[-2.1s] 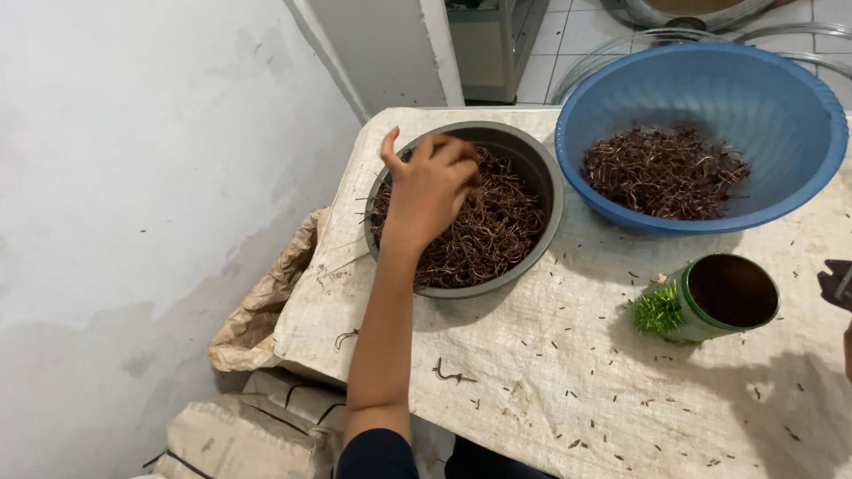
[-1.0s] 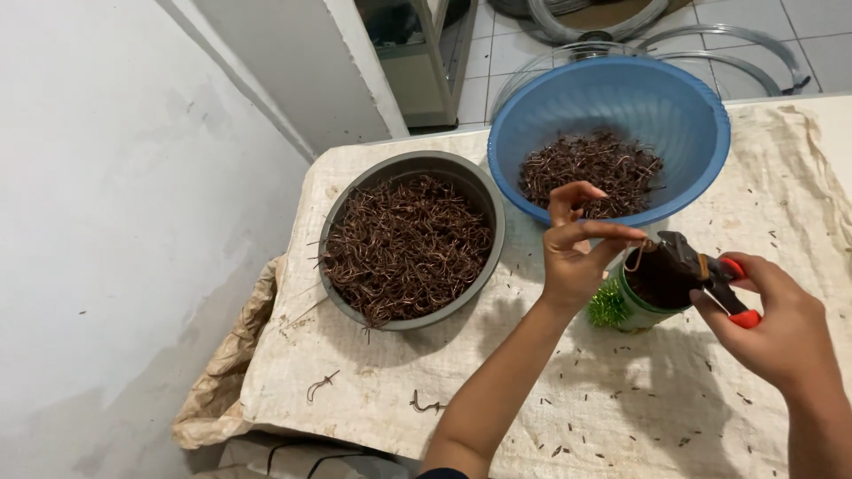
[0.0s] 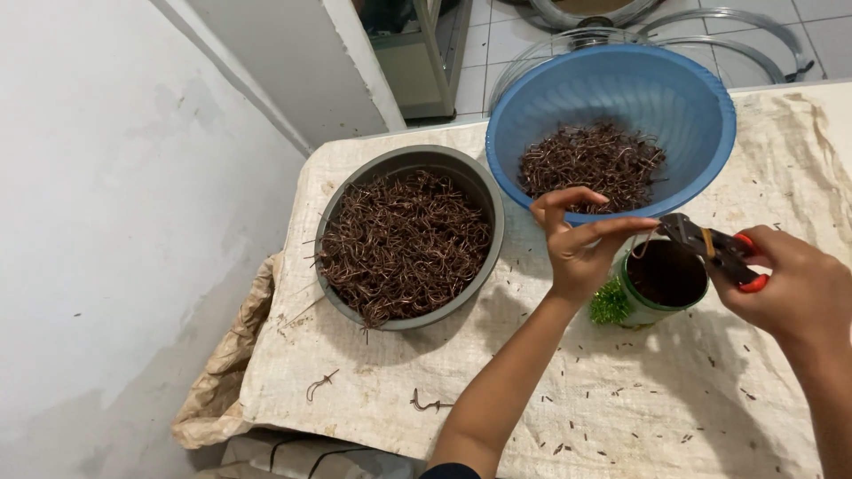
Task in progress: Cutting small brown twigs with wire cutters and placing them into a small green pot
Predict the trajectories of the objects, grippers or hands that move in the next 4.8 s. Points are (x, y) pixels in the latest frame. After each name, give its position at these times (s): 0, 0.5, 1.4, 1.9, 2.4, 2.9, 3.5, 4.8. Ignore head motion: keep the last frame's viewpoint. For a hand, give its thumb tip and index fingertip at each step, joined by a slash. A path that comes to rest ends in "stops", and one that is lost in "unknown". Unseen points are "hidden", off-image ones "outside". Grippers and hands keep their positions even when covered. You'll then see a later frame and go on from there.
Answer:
red-handled wire cutters: (715, 249) (707, 241) (775, 253) (793, 288) (783, 281) (769, 268) (766, 264) (753, 238)
left hand: (639, 223)/(639, 211) (635, 215)/(641, 206) (583, 175)/(600, 151) (585, 204)/(592, 179) (546, 275)/(553, 258) (513, 277)/(513, 257) (456, 251)/(454, 227) (456, 251)/(455, 230)
right hand: (715, 267)/(734, 253) (716, 256)/(735, 249) (738, 266)/(752, 247) (747, 288)/(753, 262) (760, 309)/(752, 263) (755, 284)/(747, 254) (737, 251)/(735, 255) (720, 228)/(726, 237)

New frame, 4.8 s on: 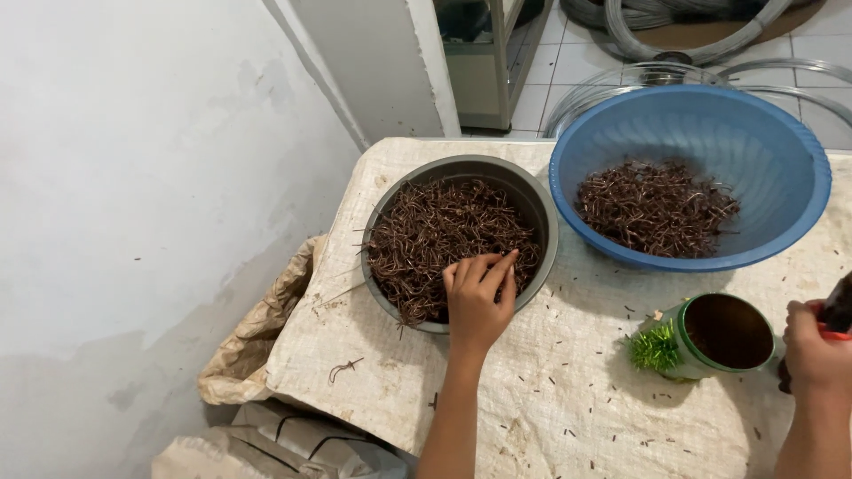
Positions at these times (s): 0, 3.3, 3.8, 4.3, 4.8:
red-handled wire cutters: (835, 317) (806, 353) (812, 319) (800, 317) (800, 314)
twisted brown twig: hidden (559, 205) (730, 283) (745, 300) (737, 299)
left hand: (511, 272)/(514, 251) (546, 214)/(544, 210) (705, 300)/(707, 289) (721, 316)/(725, 303) (720, 315)/(725, 304)
right hand: (796, 299)/(802, 310) (797, 322)/(798, 325) (808, 350)/(838, 308) (802, 344)/(831, 306) (787, 327)/(827, 302)

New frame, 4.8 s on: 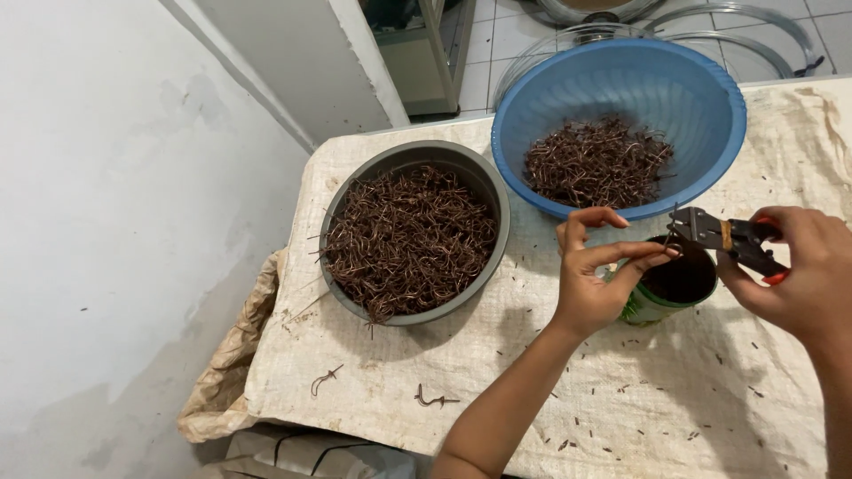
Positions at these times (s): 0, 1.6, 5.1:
red-handled wire cutters: (735, 239) (727, 237) (757, 243)
left hand: (659, 254)/(661, 243) (662, 253)/(662, 240) (549, 202)/(544, 207)
right hand: (726, 254)/(756, 224) (711, 242)/(742, 231) (741, 253)/(763, 231)

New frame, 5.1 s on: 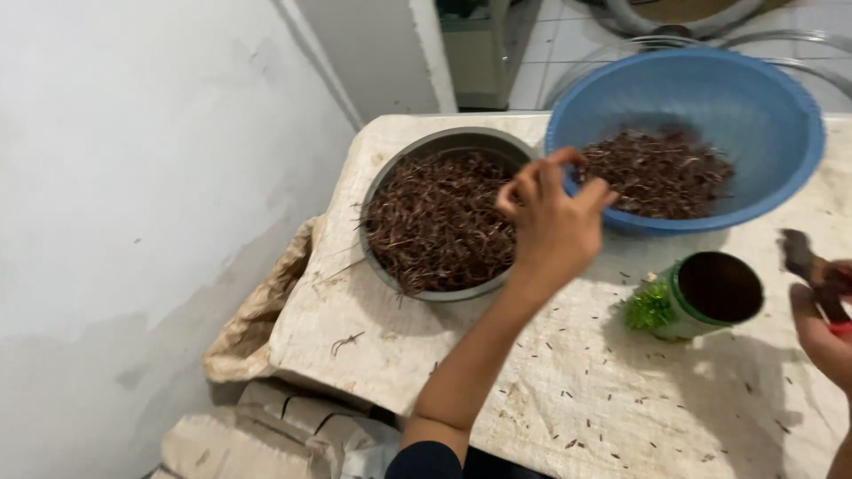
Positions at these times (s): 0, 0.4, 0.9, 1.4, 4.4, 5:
red-handled wire cutters: (817, 277) (815, 283) (820, 283) (796, 269) hidden hidden
small brown twig: hidden (749, 247) (767, 254) (744, 243) hidden hidden
left hand: (612, 199)/(604, 204) (693, 246)/(723, 251) (735, 249)/(744, 261) (735, 244)/(729, 252) (385, 228)/(378, 232) (441, 197)/(437, 198)
right hand: (798, 284)/(827, 266) (818, 312)/outside (819, 304)/outside (797, 274)/(832, 272) unknown

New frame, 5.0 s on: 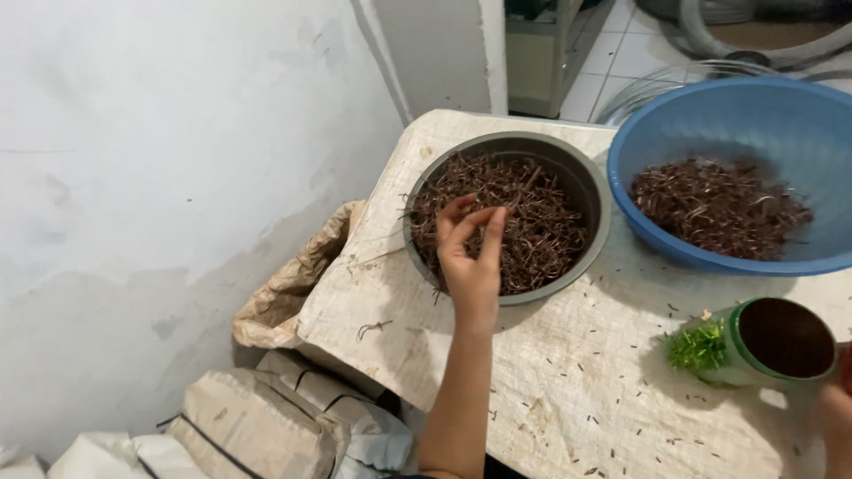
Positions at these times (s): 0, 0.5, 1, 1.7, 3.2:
long bent brown twig: (518, 202) (750, 275) (778, 290) (791, 302) hidden
left hand: (506, 213)/(501, 212) (738, 262)/(742, 268) (771, 283)/(771, 291) (781, 295)/(774, 299) (707, 266)/(718, 228)

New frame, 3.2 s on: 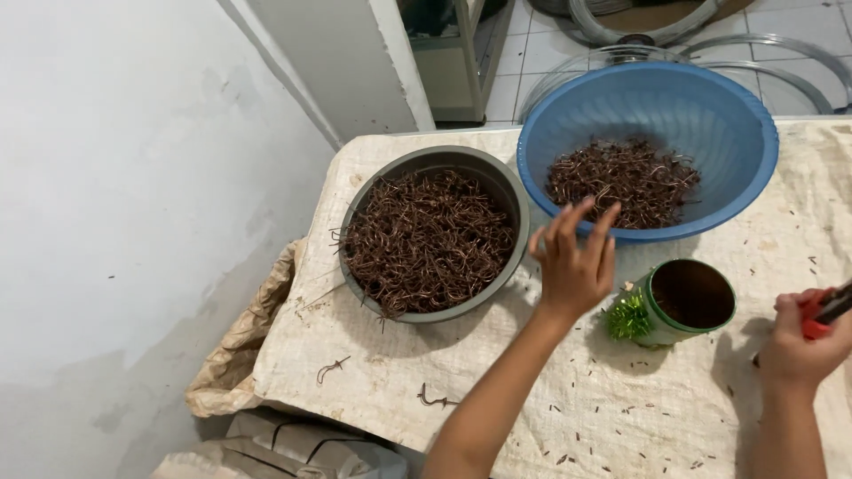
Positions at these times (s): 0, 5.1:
red-handled wire cutters: (823, 313) (744, 275)
left hand: (613, 236)/(611, 201) (582, 235)/(585, 224)
right hand: (790, 293)/(810, 297) (743, 305)/(777, 271)

